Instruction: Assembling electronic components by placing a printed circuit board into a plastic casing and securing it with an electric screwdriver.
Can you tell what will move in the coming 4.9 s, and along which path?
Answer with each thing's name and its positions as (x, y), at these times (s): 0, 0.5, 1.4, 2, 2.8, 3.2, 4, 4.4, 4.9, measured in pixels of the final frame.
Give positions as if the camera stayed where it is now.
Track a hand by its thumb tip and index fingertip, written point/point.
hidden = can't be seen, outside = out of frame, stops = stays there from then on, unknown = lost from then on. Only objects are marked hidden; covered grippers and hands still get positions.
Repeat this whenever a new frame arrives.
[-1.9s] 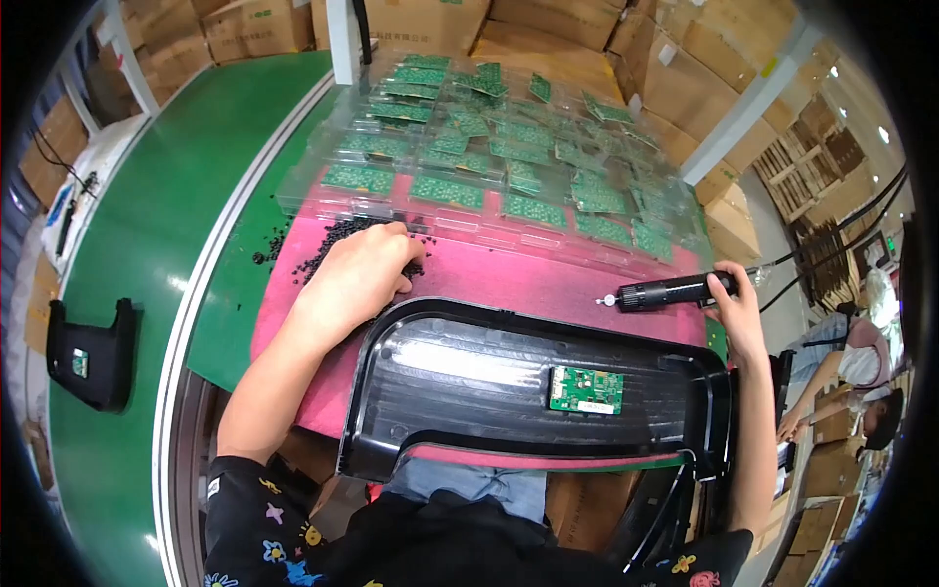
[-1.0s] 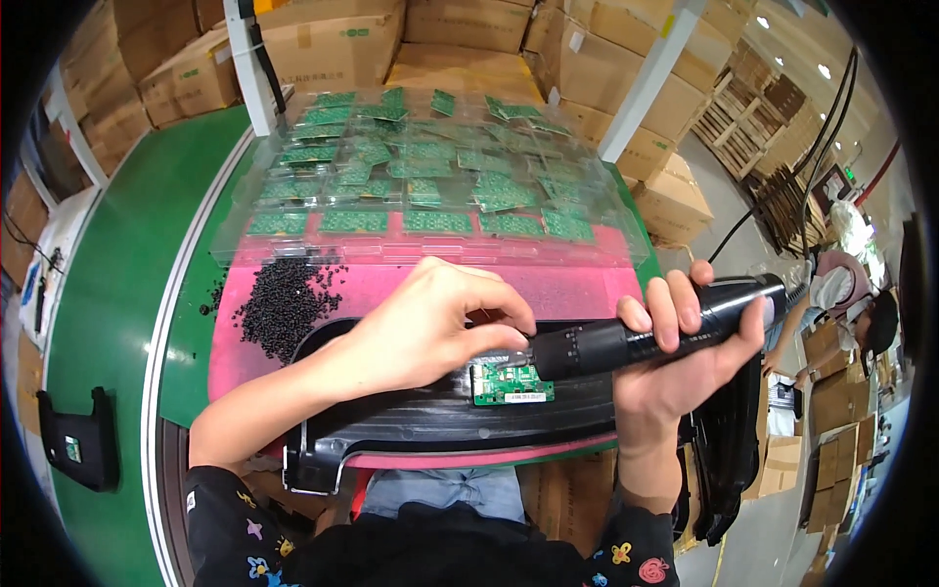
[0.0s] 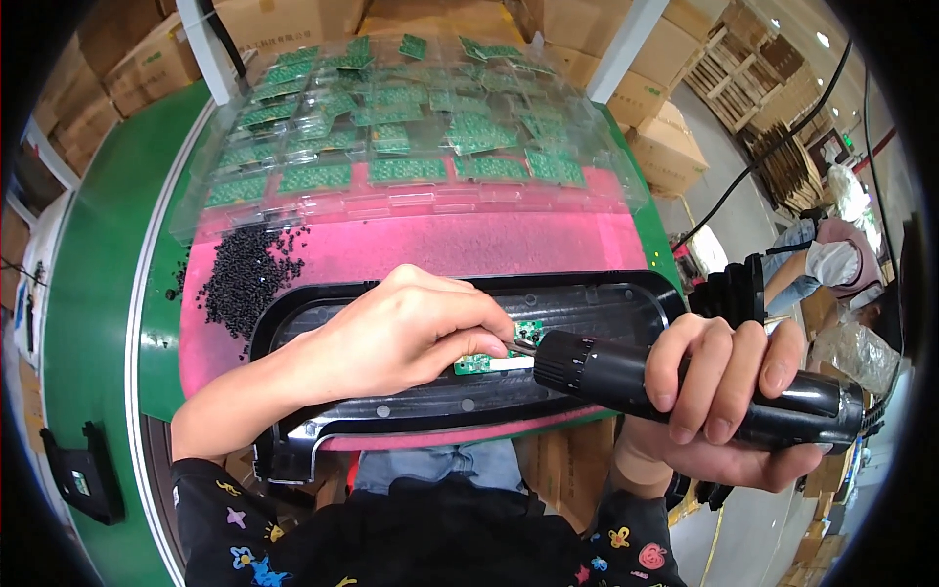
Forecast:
black electric screwdriver: (690, 387) (665, 282) (661, 313) (672, 344) (583, 273) (551, 241) (672, 382) (660, 389) (651, 372)
left hand: (494, 349)/(503, 335) (465, 391)/(457, 359) (464, 378)/(453, 350) (483, 377)/(481, 344) (447, 274)/(425, 272) (426, 292)/(427, 282) (472, 339)/(491, 316) (479, 355)/(512, 321) (478, 341)/(490, 321)
right hand: (812, 477)/(782, 372) (702, 274)/(635, 249) (767, 307)/(683, 272) (830, 369)/(746, 287) (629, 259)/(552, 241) (509, 255)/(492, 232) (826, 470)/(789, 356) (806, 494)/(771, 376) (791, 467)/(731, 345)

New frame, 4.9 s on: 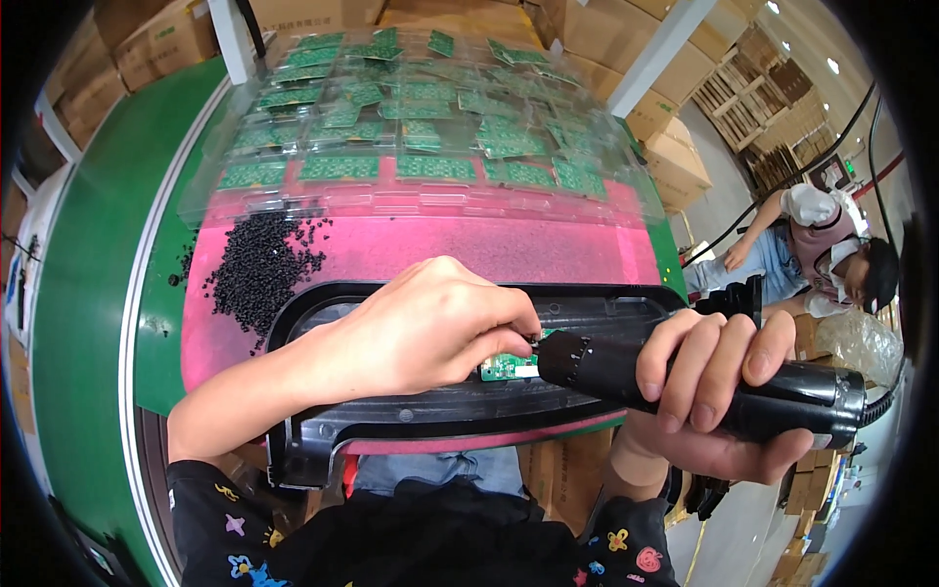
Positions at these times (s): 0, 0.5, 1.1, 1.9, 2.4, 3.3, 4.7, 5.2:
black electric screwdriver: (697, 384) (650, 356) (615, 359) (639, 378) (686, 391) (697, 357) (608, 237) (608, 237)
black plastic casing: (469, 389) (469, 389) (469, 389) (469, 389) (469, 389) (469, 389) (504, 351) hidden
green circuit board: (518, 361) (518, 361) (518, 361) (518, 361) (518, 361) (518, 361) (474, 356) hidden
black plastic casing: hidden hidden hidden hidden hidden hidden (756, 343) (735, 346)
left hand: (515, 348)/(528, 329) (507, 289)/(498, 282) (508, 313)/(495, 299) (475, 356)/(477, 339) (499, 378)/(508, 348) (480, 346)/(492, 322) (247, 321)/(251, 305) unknown
right hand: (807, 464)/(764, 363) (700, 387)/(613, 321) (575, 432)/(553, 339) (646, 447)/(604, 356) (793, 451)/(746, 368) (760, 365)/(696, 324) (776, 302)/(796, 291) (725, 394)/(736, 393)

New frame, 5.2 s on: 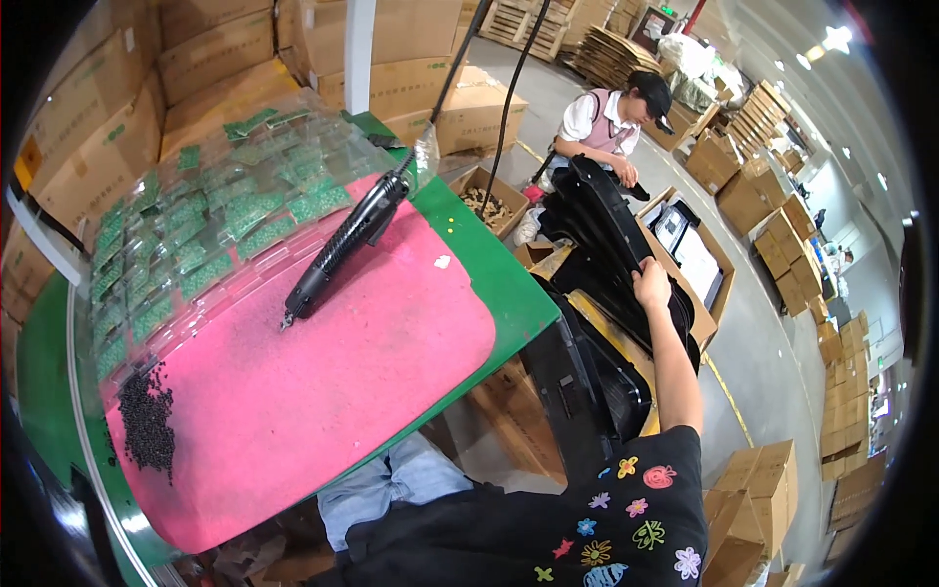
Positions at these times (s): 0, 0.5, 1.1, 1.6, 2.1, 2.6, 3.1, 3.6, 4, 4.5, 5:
black electric screwdriver: (346, 247) (346, 247) (346, 247) (346, 247) (346, 247) (346, 247) (346, 247) (346, 247) (346, 247) (346, 247) (330, 221)
black plastic casing: (613, 227) (653, 207) (322, 412) (305, 413) (313, 419) stops
green circuit board: hidden hidden hidden (99, 289) (82, 295) (194, 361) (285, 351) (321, 384) (322, 385) (329, 378) (329, 378)
right hand: (631, 275)/(643, 267) (673, 242)/(682, 234) (405, 423)/(397, 407) (134, 317)/(123, 291) (128, 310)/(103, 273) (270, 342)/(220, 325) (352, 352)/(323, 296) (374, 385)/(342, 342) (374, 383)/(343, 340) (416, 275)/(403, 215) (340, 163)/(358, 126)

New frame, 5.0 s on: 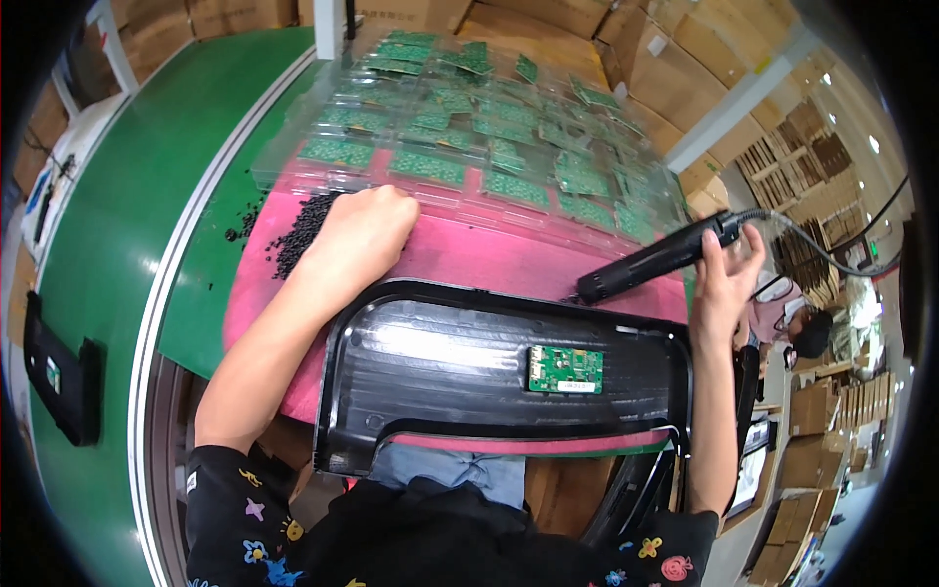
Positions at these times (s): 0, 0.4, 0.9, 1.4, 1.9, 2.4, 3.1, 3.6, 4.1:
black electric screwdriver: (657, 258) (727, 313) (789, 425) (784, 395) (734, 344) (724, 321) (727, 363) (749, 362) (738, 368)
left hand: (393, 234)/(391, 223) (513, 308)/(510, 293) (580, 402)/(585, 382) (571, 395)/(576, 382) (519, 383)/(530, 367) (492, 383)/(533, 369) (552, 386)/(559, 367) (555, 383)/(572, 363) (535, 366)/(537, 351)
right hand: (703, 234)/(724, 219) (795, 293)/(762, 250) (835, 461)/(820, 404) (807, 486)/(791, 421) (751, 352)/(710, 317) (733, 331)/(698, 304) (806, 436)/(772, 380) (796, 448)/(757, 382) (775, 398)/(730, 352)

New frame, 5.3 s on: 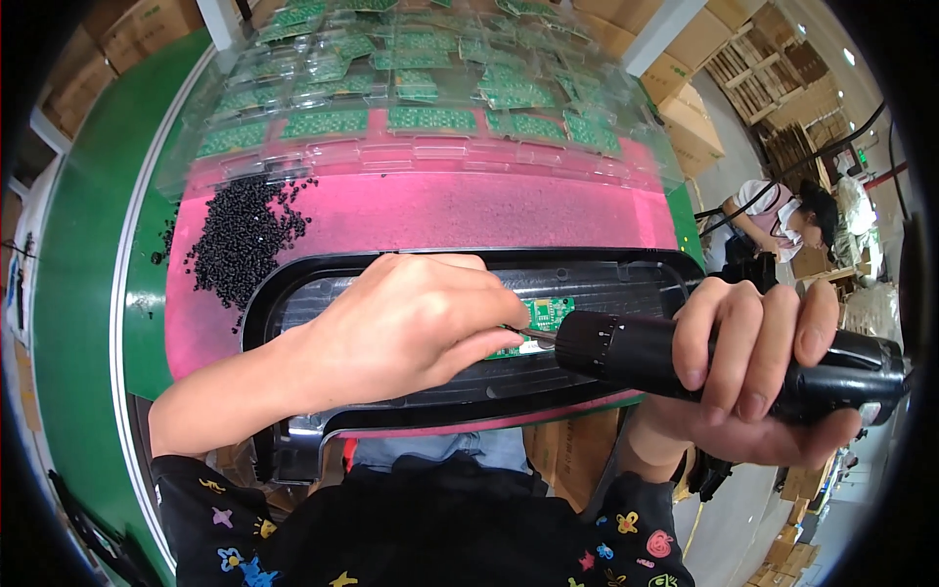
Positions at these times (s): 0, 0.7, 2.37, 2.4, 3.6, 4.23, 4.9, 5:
black electric screwdriver: (719, 362) (668, 281) (658, 347) (657, 349) (623, 186) stops
black plastic casing: (469, 360) (469, 360) (469, 360) (469, 360) (469, 360) (528, 329) (52, 268) (48, 282)
green circuit board: (534, 323) (534, 323) (534, 323) (534, 323) (534, 323) (500, 322) hidden (32, 305)
black plastic casing: hidden hidden hidden hidden (787, 386) (744, 352) (789, 325) (793, 323)
left hand: (498, 341)/(504, 321) (490, 285)/(467, 285) (486, 307)/(484, 296) (487, 306)/(485, 295) (360, 244)/(381, 199) (325, 283)/(313, 270) (65, 376)/(61, 354) (60, 363)/(63, 351)
right hand: (849, 437)/(810, 332) (734, 312)/(627, 242) (682, 440)/(608, 316) (678, 447)/(604, 318) (742, 295)/(770, 276) (730, 354)/(755, 354) (785, 366)/(795, 368) (789, 367)/(800, 366)

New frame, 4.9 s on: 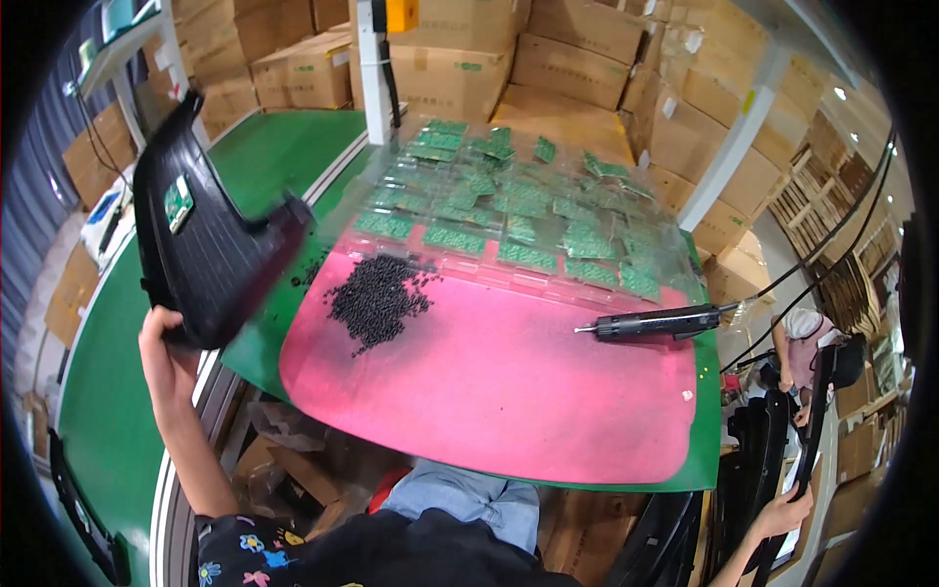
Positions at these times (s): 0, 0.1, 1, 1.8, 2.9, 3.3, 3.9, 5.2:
black electric screwdriver: (656, 323) (656, 323) (656, 323) (656, 323) (656, 323) (656, 323) (656, 323) (657, 295)
black plastic casing: (213, 235) (195, 241) (165, 304) stops
green circuit board: (178, 203) (172, 245) (147, 308) stops
black plastic casing: (807, 448) (808, 441) (536, 406) (524, 402) (527, 421) stops
green circuit board: hidden hidden hidden (438, 160) (605, 367) (562, 407) (559, 409) (567, 405)
left hand: (179, 312)/(182, 295) (171, 301)/(179, 296) (503, 354)/(508, 324) (469, 343)/(471, 331) (558, 376)/(589, 319) (522, 418)/(539, 376) (518, 421)/(539, 377) (414, 303)/(424, 292)
right hand: (799, 486)/(809, 487) (800, 482)/(811, 480) (573, 425)/(572, 406) (439, 183)/(448, 159) (632, 402)/(657, 350) (594, 431)/(603, 385) (592, 435)/(599, 386) (678, 271)/(703, 263)

